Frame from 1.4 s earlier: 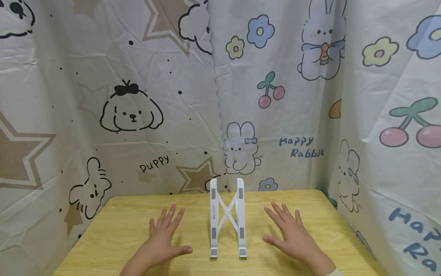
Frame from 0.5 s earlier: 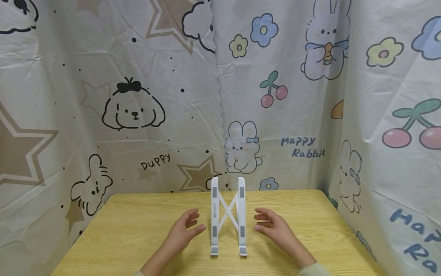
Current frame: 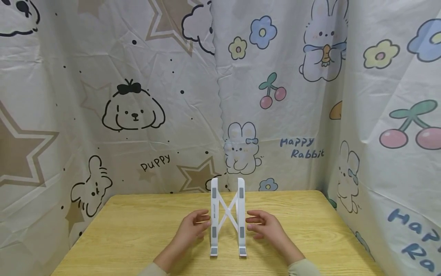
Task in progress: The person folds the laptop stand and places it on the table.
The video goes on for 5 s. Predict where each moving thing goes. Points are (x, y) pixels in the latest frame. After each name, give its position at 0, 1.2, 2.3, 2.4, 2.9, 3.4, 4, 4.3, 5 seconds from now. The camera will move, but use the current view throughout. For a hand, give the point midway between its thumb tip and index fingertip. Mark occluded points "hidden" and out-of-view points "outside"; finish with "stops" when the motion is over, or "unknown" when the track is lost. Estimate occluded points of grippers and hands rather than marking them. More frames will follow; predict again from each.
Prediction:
left hand: (210, 214) (213, 218) (216, 219) (217, 218) (219, 218) (222, 218) (225, 218) (226, 218) (227, 226)
right hand: (246, 216) (242, 220) (241, 220) (240, 220) (238, 220) (236, 220) (235, 220) (235, 220) (243, 201)

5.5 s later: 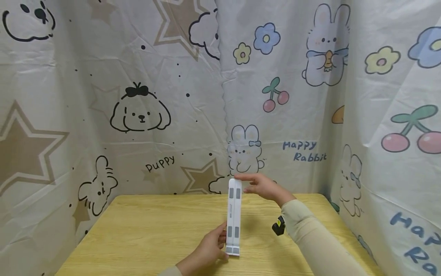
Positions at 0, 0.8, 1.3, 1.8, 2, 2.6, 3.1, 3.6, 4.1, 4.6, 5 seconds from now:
white folding laptop stand: (234, 217) (239, 217) (241, 218) (241, 218) (242, 219) (244, 219) (248, 222) (248, 222) (253, 226) stops
right hand: (238, 182) (244, 185) (250, 187) (248, 186) (249, 187) (252, 189) (258, 193) (259, 193) (266, 200) (268, 205) (268, 205)

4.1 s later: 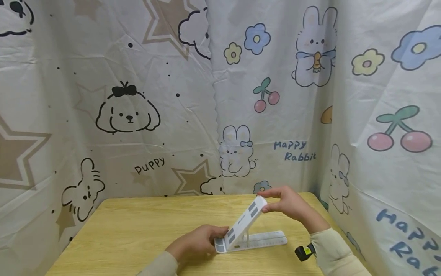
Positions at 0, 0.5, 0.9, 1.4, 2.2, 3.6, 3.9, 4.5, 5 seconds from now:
left hand: (223, 238) (221, 236) (221, 236) (239, 219) (266, 206) (263, 202) (262, 203) (260, 203) (257, 203)
right hand: (258, 201) (260, 205) (259, 205) (272, 214) (282, 241) (281, 250) (280, 249) (277, 250) (272, 252)

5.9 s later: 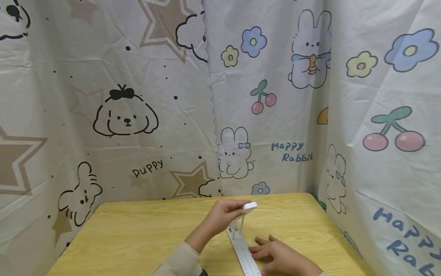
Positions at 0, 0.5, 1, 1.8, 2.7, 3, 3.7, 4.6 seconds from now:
white folding laptop stand: (239, 232) (236, 232) (232, 232) stops
left hand: (247, 205) (241, 206) (235, 206) (229, 205) (221, 212) (220, 219) (225, 230) (225, 236)
right hand: (252, 259) (244, 260) (236, 261) (232, 262) (239, 244) (240, 230) (233, 230) (234, 234)

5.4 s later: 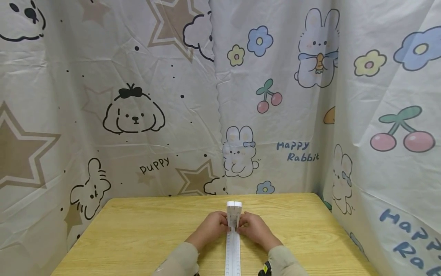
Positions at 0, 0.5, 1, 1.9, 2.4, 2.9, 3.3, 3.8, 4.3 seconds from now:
white folding laptop stand: (234, 229) (233, 230) (234, 229) (233, 232) (233, 237) (232, 241) (233, 243) stops
left hand: (229, 225) (231, 217) (230, 217) (230, 219) (229, 222) (228, 227) (229, 230) (229, 234) (229, 235)
right hand: (237, 226) (236, 220) (236, 217) (236, 218) (237, 223) (236, 225) (235, 228) (235, 231) (235, 233)

